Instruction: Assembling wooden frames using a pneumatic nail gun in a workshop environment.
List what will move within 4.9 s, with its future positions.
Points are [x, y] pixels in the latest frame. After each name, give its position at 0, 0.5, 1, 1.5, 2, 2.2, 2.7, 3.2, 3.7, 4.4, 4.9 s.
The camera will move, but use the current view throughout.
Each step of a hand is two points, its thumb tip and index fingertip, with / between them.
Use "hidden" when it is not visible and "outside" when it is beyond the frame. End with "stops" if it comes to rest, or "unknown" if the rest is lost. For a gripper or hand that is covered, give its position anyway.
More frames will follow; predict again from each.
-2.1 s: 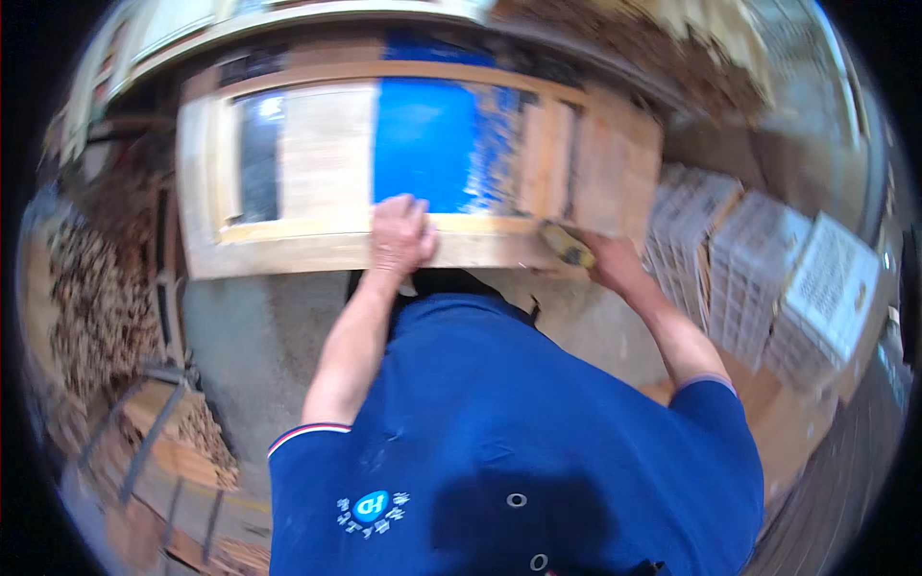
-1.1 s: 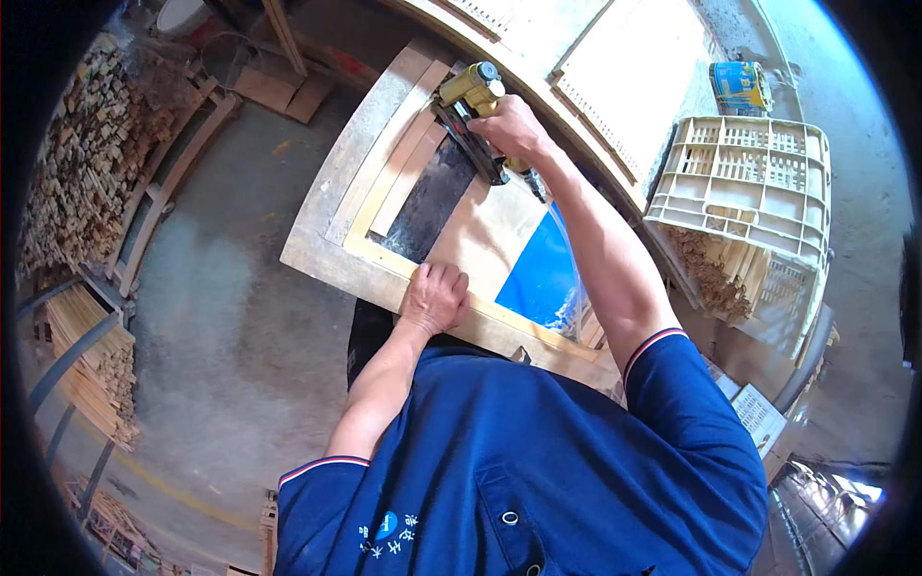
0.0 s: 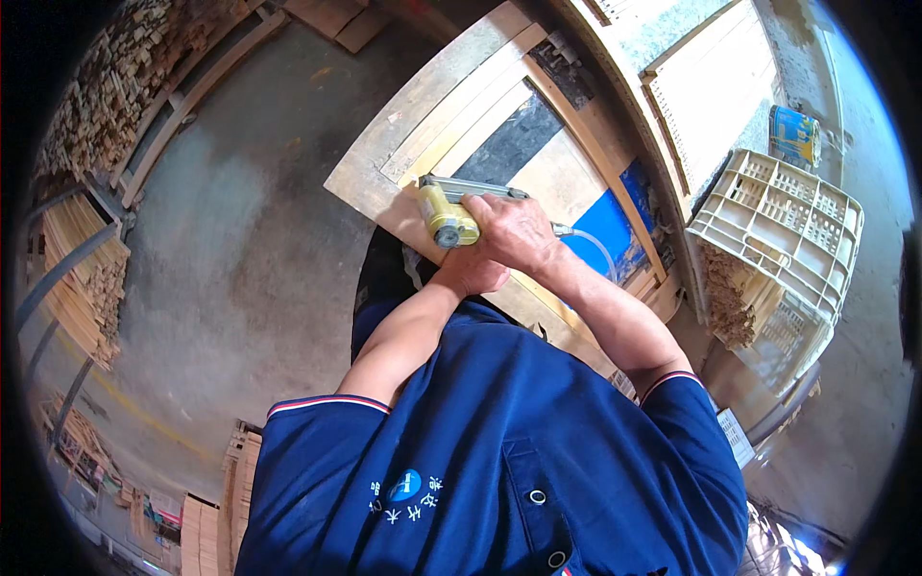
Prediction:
yellow pneumatic nail gun: [455, 212] [444, 209] [579, 252] [645, 332] [666, 309] [663, 308] [664, 324] stops
rectangular wooden frame: [540, 202] [540, 202] [540, 202] [540, 202] [540, 202] [540, 202] [539, 204] [603, 273] [558, 396] [537, 339] [521, 347]
left hand: [508, 267]/[515, 246] [512, 267]/[518, 239] [506, 254]/[503, 245] [478, 244]/[485, 236] [467, 240]/[473, 230] [467, 240]/[474, 230] [472, 240]/[474, 231] [507, 264]/[504, 242] [497, 378]/[499, 374] [542, 287]/[544, 273] [519, 262]/[516, 242]
right hand: [478, 230]/[471, 206] [465, 230]/[469, 209] [573, 276]/[582, 248] [628, 339]/[643, 334] [646, 305]/[660, 304] [647, 306]/[660, 303] [612, 210]/[624, 205] [655, 369]/[669, 374] [635, 407]/[626, 398] [557, 347]/[546, 338] [550, 358]/[545, 342]

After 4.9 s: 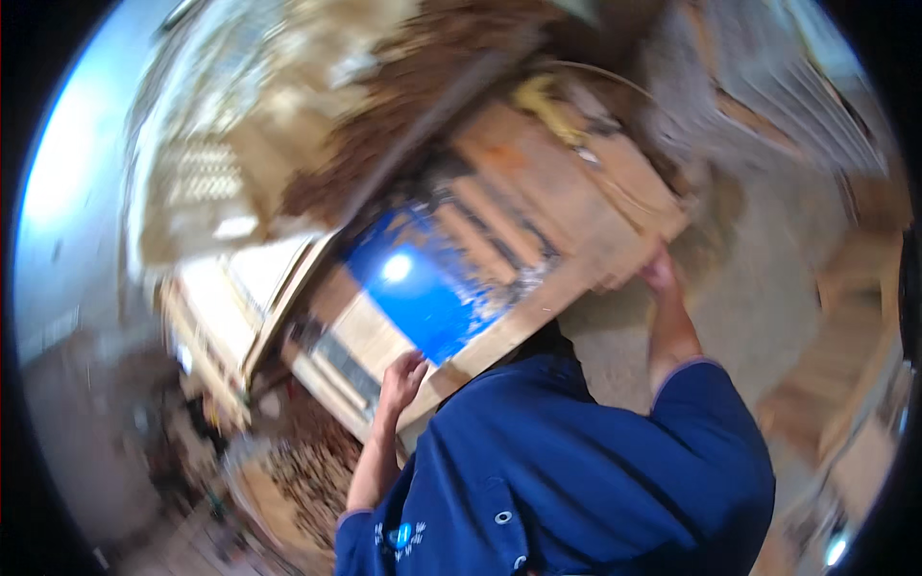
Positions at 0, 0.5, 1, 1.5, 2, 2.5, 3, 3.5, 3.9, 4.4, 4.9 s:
rectangular wooden frame: [634, 271] [670, 243] [670, 243] hidden hidden hidden hidden hidden hidden hidden hidden
long wooden strip: hidden [212, 250] [220, 238] [224, 229] [260, 313] [292, 328] [420, 362] [453, 351] [458, 352] [448, 360] [448, 360]
long wooden strip: hidden hidden hidden hidden hidden hidden hidden [221, 329] [203, 314] [287, 308] [352, 304]
left hand: [424, 364]/[419, 352] [259, 274]/[253, 278] [272, 261]/[275, 264] [260, 261]/[265, 264] [312, 342]/[310, 336] [348, 431]/[342, 425] [253, 394]/[250, 390] [234, 340]/[245, 343] [224, 341]/[239, 344] [308, 406]/[299, 400] [346, 363]/[331, 355]
right hand: [659, 236]/[638, 237] [690, 241]/[685, 249] [679, 287]/[681, 289] [646, 320]/[647, 318] [456, 309]/[461, 282] [281, 432]/[259, 432] [420, 362]/[430, 351] [449, 351]/[452, 343] [456, 370]/[442, 347] [281, 440]/[255, 440] [390, 286]/[377, 272]

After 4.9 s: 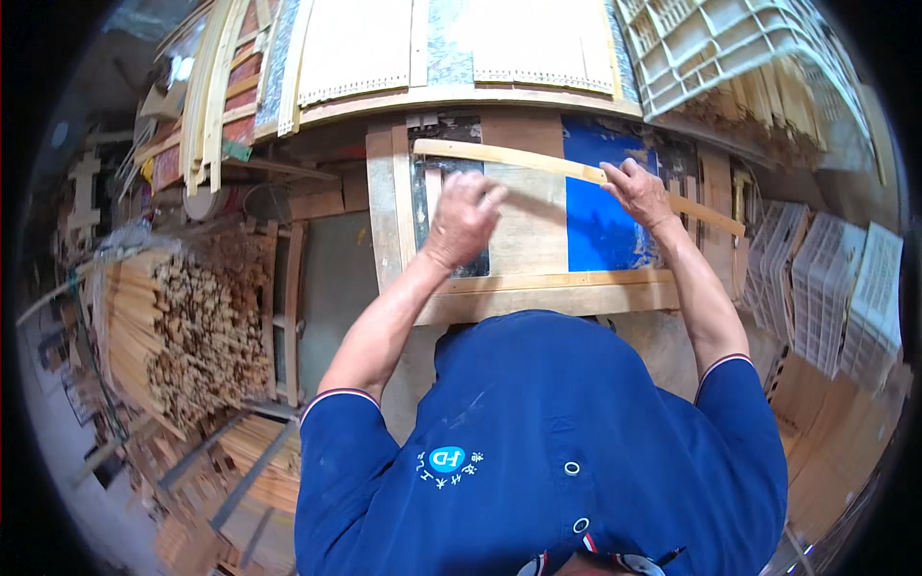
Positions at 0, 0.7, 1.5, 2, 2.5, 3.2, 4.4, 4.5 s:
long wooden strip: [583, 171] [578, 146] [570, 142] stops
bundle of short wooden slats: hidden hidden [703, 64] [715, 105] [707, 168] [545, 227] [554, 225] [554, 225]
left hand: [495, 212]/[504, 191] [584, 228]/[583, 210] [680, 67]/[700, 66] [683, 150]/[696, 166] [690, 225]/[667, 203] [542, 239]/[552, 251] [523, 186]/[519, 183] [523, 184]/[522, 176]
right hand: [604, 189]/[604, 170] [566, 154]/[566, 137] [659, 55]/[684, 38] [690, 132]/[721, 119] [688, 215]/[685, 183] [562, 200]/[561, 185] [676, 226]/[679, 214] [678, 217]/[677, 209]

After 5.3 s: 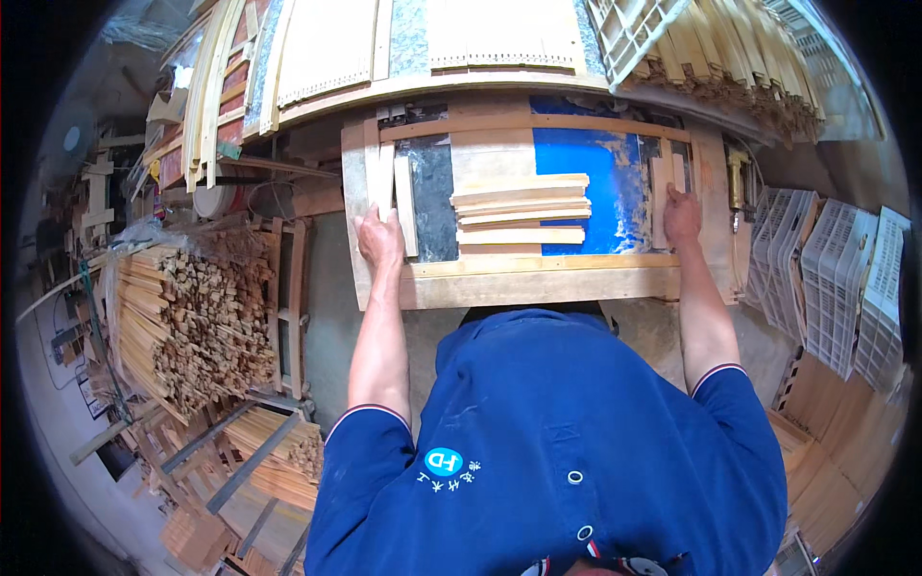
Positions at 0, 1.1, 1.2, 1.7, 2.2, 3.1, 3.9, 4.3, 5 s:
yellow pneumatic nail gun: [739, 181] [739, 181] [739, 181] [734, 173] [749, 187] [692, 146] [689, 277] stops
short wooden slat: [668, 180] [672, 186] [674, 190] [671, 209] stops
short wooden slat: [385, 184] [391, 189] [390, 188] [394, 208] stops
left hand: [393, 214]/[376, 204] [421, 203]/[385, 190] [415, 199]/[379, 190] [552, 272]/[545, 255] [578, 270]/[572, 254] stops
right hand: [669, 193]/[666, 186] [669, 201]/[663, 190] [671, 204]/[664, 191] [732, 197]/[742, 188] [744, 196]/[747, 188] [695, 161]/[706, 169] [705, 289]/[696, 273] stops

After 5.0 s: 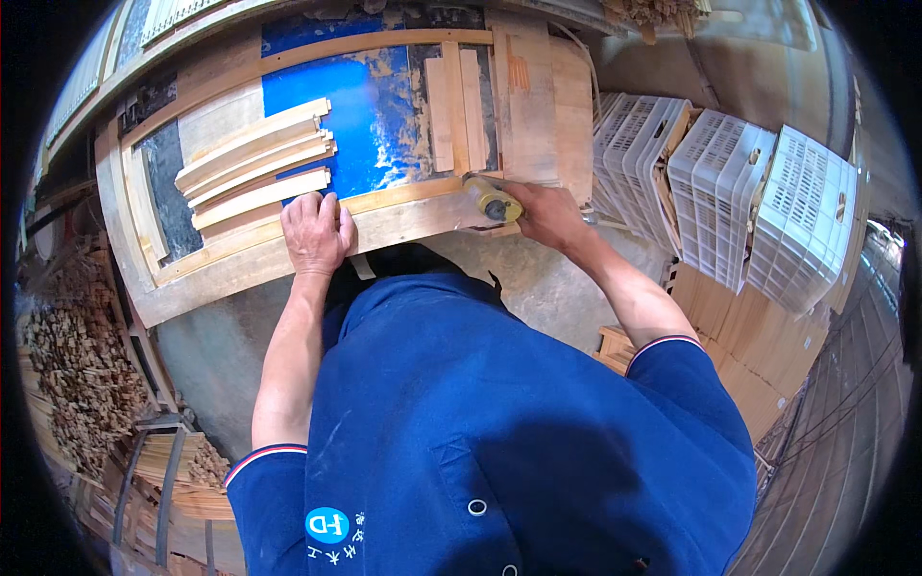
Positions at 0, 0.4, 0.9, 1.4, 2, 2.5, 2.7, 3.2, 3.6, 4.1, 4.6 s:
yellow pneumatic nail gun: [493, 200] [490, 181] [494, 188] [492, 203] [498, 184] [137, 137] [115, 139] [116, 137] [124, 127] [114, 149] [150, 291]
left hand: [344, 209]/[334, 197] [343, 212]/[335, 199] [342, 209]/[335, 197] [346, 211]/[338, 198] [355, 208]/[344, 200] [272, 234]/[263, 234] [244, 240]/[238, 240] [251, 243]/[243, 240] [249, 242]/[242, 237] [249, 241]/[245, 241] [273, 228]/[261, 208]
right hand: [520, 211]/[506, 189] [518, 199]/[508, 183] [522, 205]/[510, 184] [521, 209]/[510, 192] [528, 203]/[512, 176] [172, 130]/[190, 110] [146, 124]/[161, 110] [153, 115]/[161, 109] [161, 114]/[175, 100] [149, 126]/[162, 107] [187, 262]/[175, 258]

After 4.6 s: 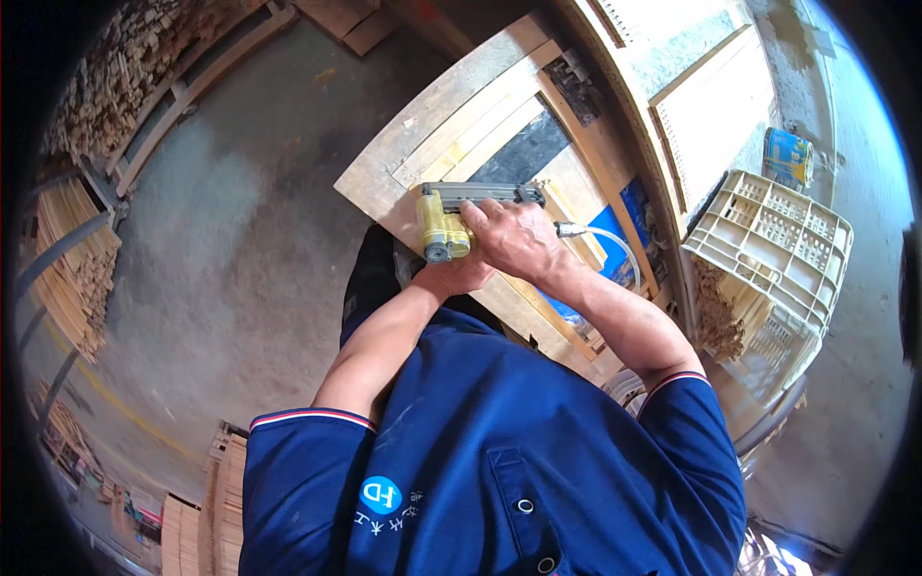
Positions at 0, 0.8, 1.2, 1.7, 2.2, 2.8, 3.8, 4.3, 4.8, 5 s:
yellow pneumatic nail gun: [452, 216] [463, 224] [622, 307] [635, 337] stops
long wooden strip: [608, 184] [608, 184] [608, 184] [608, 184] [608, 184] [611, 233] hidden hidden hidden hidden
short wooden slat: [613, 323] [613, 323] [613, 323] [613, 323] [613, 323] [644, 363] hidden hidden hidden hidden
short wooden slat: [478, 132] [478, 132] [478, 132] [478, 132] [478, 132] [522, 146] hidden hidden hidden hidden
rectangular wooden frame: hidden hidden [531, 225] [531, 225] [531, 225] [563, 246] [516, 397] [532, 362] stops
left hand: [496, 264]/[503, 243] [489, 258]/[496, 240] [474, 249]/[479, 239] [448, 234]/[460, 223] [449, 236]/[462, 224] [479, 259]/[475, 242] [496, 402]/[504, 404] [493, 311]/[495, 296] [499, 312]/[499, 293] [497, 306]/[497, 287]
right hand: [477, 233]/[472, 215] [487, 240]/[476, 210] [606, 328]/[618, 311] [615, 340]/[627, 339] [626, 278]/[639, 268] [657, 314]/[673, 315] [535, 401]/[529, 398] [544, 365]/[538, 361] [542, 364]/[530, 359] [541, 364]/[530, 359]

